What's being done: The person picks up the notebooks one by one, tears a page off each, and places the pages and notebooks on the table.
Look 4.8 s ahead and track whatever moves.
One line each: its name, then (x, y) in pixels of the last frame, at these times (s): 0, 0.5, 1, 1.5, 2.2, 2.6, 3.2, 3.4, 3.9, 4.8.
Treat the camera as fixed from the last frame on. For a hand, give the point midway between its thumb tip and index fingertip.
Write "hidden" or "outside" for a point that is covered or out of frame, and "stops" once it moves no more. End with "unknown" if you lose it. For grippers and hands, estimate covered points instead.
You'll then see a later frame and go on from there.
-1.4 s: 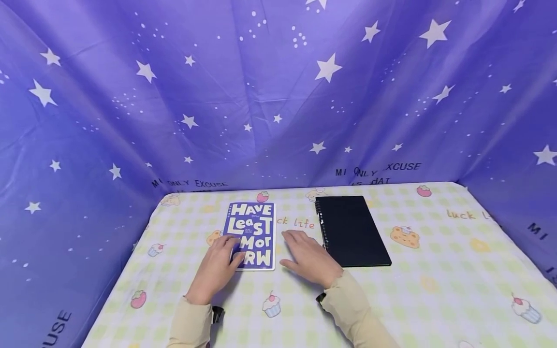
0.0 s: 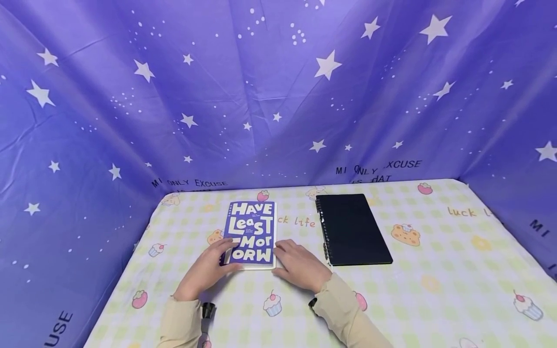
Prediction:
left hand: (247, 256) (246, 256) (246, 256) (246, 257) (245, 256) (247, 254) (250, 247) (249, 245) (241, 240) (228, 230)
right hand: (279, 261) (277, 257) (274, 252) (269, 247) (272, 241) (268, 239) (258, 235) (254, 234) (242, 236) (219, 244)

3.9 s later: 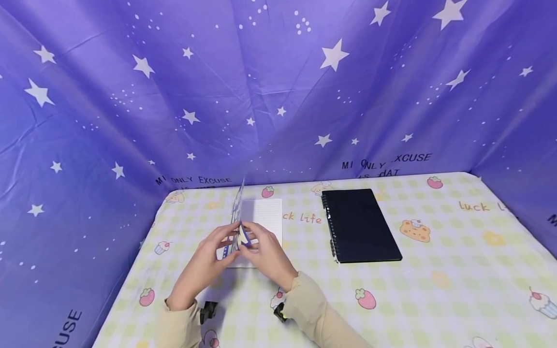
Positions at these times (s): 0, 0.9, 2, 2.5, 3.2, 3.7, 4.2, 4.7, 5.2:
purple spiral notebook with white lettering: (247, 228) (244, 228) (239, 229) (235, 231) (232, 232) stops
left hand: (246, 239) (233, 229) (206, 230) (191, 232) (181, 246) (185, 255) (188, 257) (196, 244) (211, 227)
right hand: (247, 235) (224, 243) (216, 255) (222, 258) (228, 263) (228, 264) (223, 267) (227, 250) (241, 228)

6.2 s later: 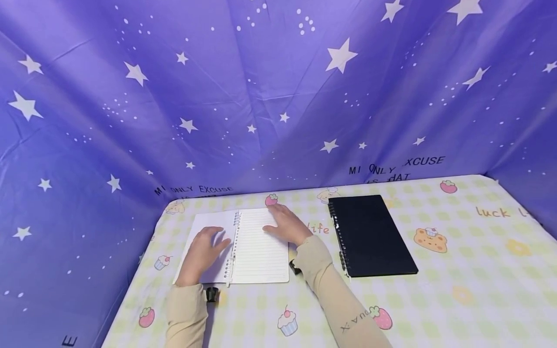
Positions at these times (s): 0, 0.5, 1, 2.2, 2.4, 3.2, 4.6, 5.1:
right hand: (273, 216) (281, 216) (283, 210) (275, 219) (273, 222) (268, 235) (273, 245) (276, 249)

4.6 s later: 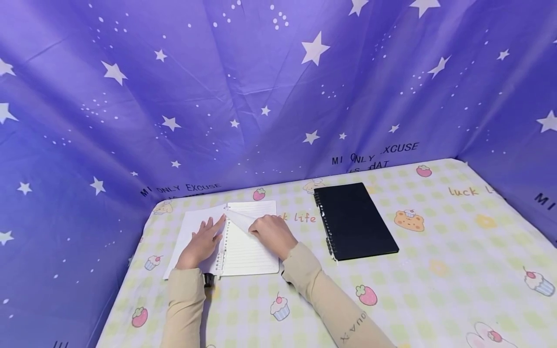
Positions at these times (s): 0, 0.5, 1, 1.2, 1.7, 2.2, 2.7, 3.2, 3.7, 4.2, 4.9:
white lined notebook page: (250, 241) (250, 241) (249, 240) (248, 240) (247, 242) (245, 246) (244, 256) (244, 268) (243, 279) (239, 286) (237, 292)
right hand: (262, 236) (265, 240) (268, 242) (270, 243) (275, 250) (265, 261) (260, 274) (262, 287) (258, 307) (258, 328) (256, 340)

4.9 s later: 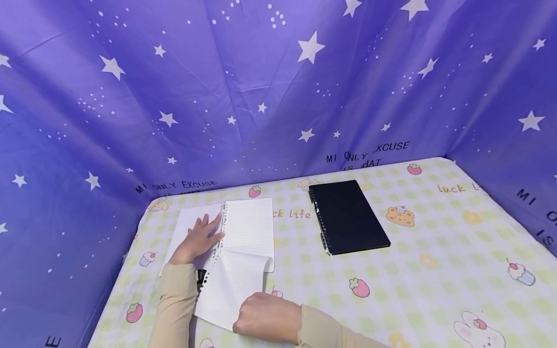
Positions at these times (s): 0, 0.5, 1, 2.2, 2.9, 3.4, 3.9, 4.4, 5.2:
white lined notebook page: (233, 286) (233, 300) (237, 307) (245, 312) (239, 307) (233, 304) (221, 297) (222, 292) (230, 286)
right hand: (253, 333) outside outside outside (231, 340) (234, 317) (237, 294) (240, 283) (242, 273)

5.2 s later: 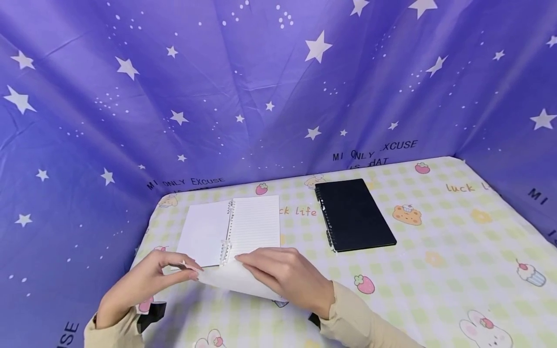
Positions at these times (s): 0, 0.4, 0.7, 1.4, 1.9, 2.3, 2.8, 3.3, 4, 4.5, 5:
white lined notebook page: (238, 279) (237, 275) (243, 287) (244, 290) (247, 294) (247, 298) (249, 303) (250, 307) stops
left hand: (203, 278) (201, 273) (202, 270) (210, 270) (212, 272) (215, 274) (224, 280) (227, 289) (230, 290) (229, 281) (220, 254)
right hand: (249, 267) (252, 255) (255, 252) (260, 247) (262, 250) (265, 255) (271, 263) (274, 271) (276, 273) (275, 271) (268, 266)

